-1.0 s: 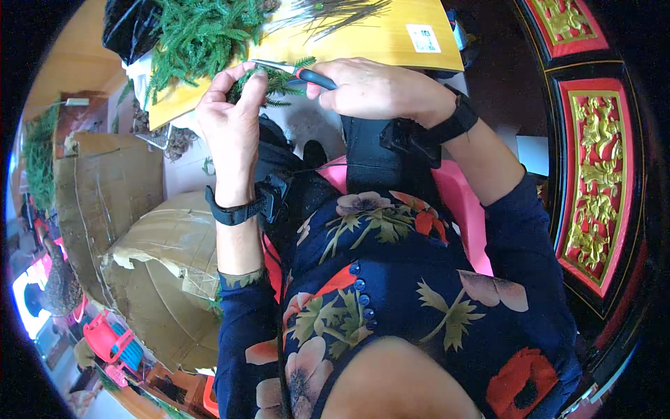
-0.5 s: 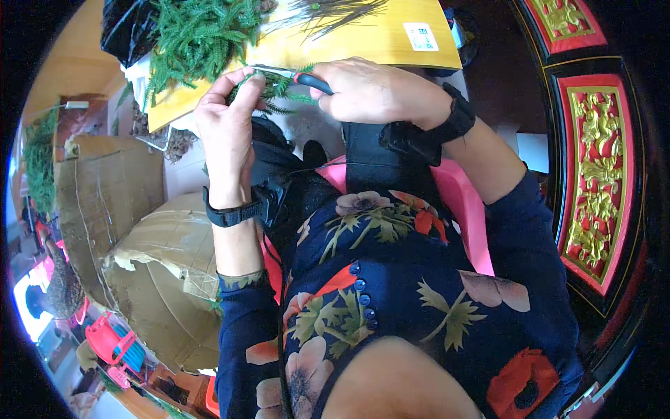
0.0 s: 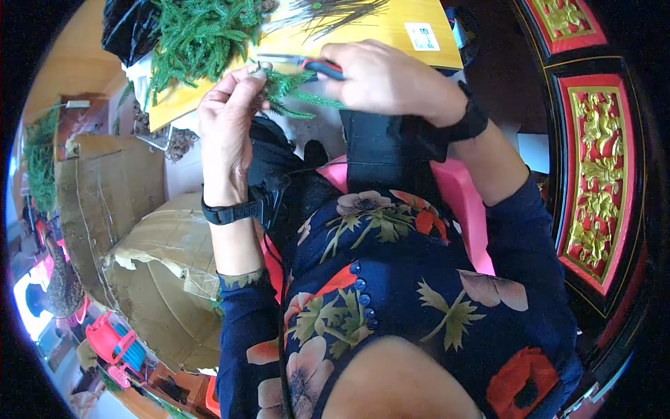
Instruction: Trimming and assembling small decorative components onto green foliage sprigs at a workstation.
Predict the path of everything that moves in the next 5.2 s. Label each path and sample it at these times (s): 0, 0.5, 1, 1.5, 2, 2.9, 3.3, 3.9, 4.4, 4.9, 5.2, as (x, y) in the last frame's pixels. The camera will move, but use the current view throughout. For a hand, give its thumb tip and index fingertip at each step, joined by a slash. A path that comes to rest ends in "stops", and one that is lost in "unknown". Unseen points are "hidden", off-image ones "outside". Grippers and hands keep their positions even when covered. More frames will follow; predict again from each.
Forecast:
red and black handled pliers: (309, 64) (311, 66) (315, 67) (312, 61) outside (405, 16) (412, 18) stops
green foliage sprig with cone: (285, 90) (292, 102) (285, 78) (278, 61) outside hidden hidden hidden hidden hidden hidden
thin brown wire: hidden hidden hidden hidden hidden hidden hidden (309, 18) (361, 24) stops
left hand: (256, 73)/(261, 65) (261, 81)/(270, 72) (274, 85)/(272, 67) (277, 81)/(258, 52) (284, 82)/(260, 52) (318, 57)/(308, 47) (314, 28)/(308, 29) (302, 19)/(302, 14) (340, 27)/(336, 23) (268, 2)/outside (300, 1)/outside
right hand: (334, 85)/(331, 65) (340, 78)/(320, 54) (336, 85)/(338, 81) (329, 75)/(332, 71) outside (396, 24)/(417, 7) (396, 27)/(404, 15) (389, 29)/(395, 21) (397, 16)/(383, 26) (401, 21)/(384, 25) (385, 24)/(371, 20)

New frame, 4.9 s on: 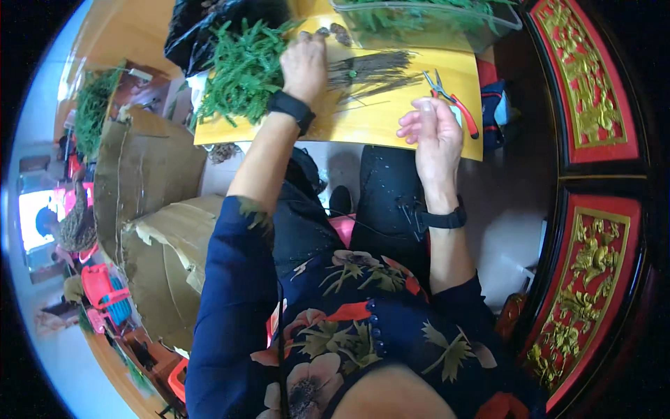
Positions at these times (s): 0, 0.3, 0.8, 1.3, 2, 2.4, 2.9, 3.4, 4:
small brown pine cone: hidden (348, 76) (341, 103) (339, 111) (341, 115) (333, 118) (329, 124) (333, 126) (340, 132)
thin brown wire: (389, 99) (389, 100) (354, 108) (352, 121) (354, 119) (346, 126) (339, 135) (346, 132) (353, 132)
left hand: (317, 53)/(318, 48) (332, 72)/(332, 54) (339, 110)/(334, 90) (340, 121)/(329, 96) (342, 126)/(333, 105) (315, 112)/(322, 102) (307, 117)/(322, 110) (312, 118)/(325, 111) (319, 124)/(335, 118)
right hand: (426, 103)/(412, 104) (409, 106)/(399, 97) (368, 122)/(360, 112) (364, 129)/(366, 121) (364, 128)/(369, 122) (358, 131)/(363, 128) (354, 135)/(357, 133) (363, 130)/(364, 128) (365, 126)/(366, 122)

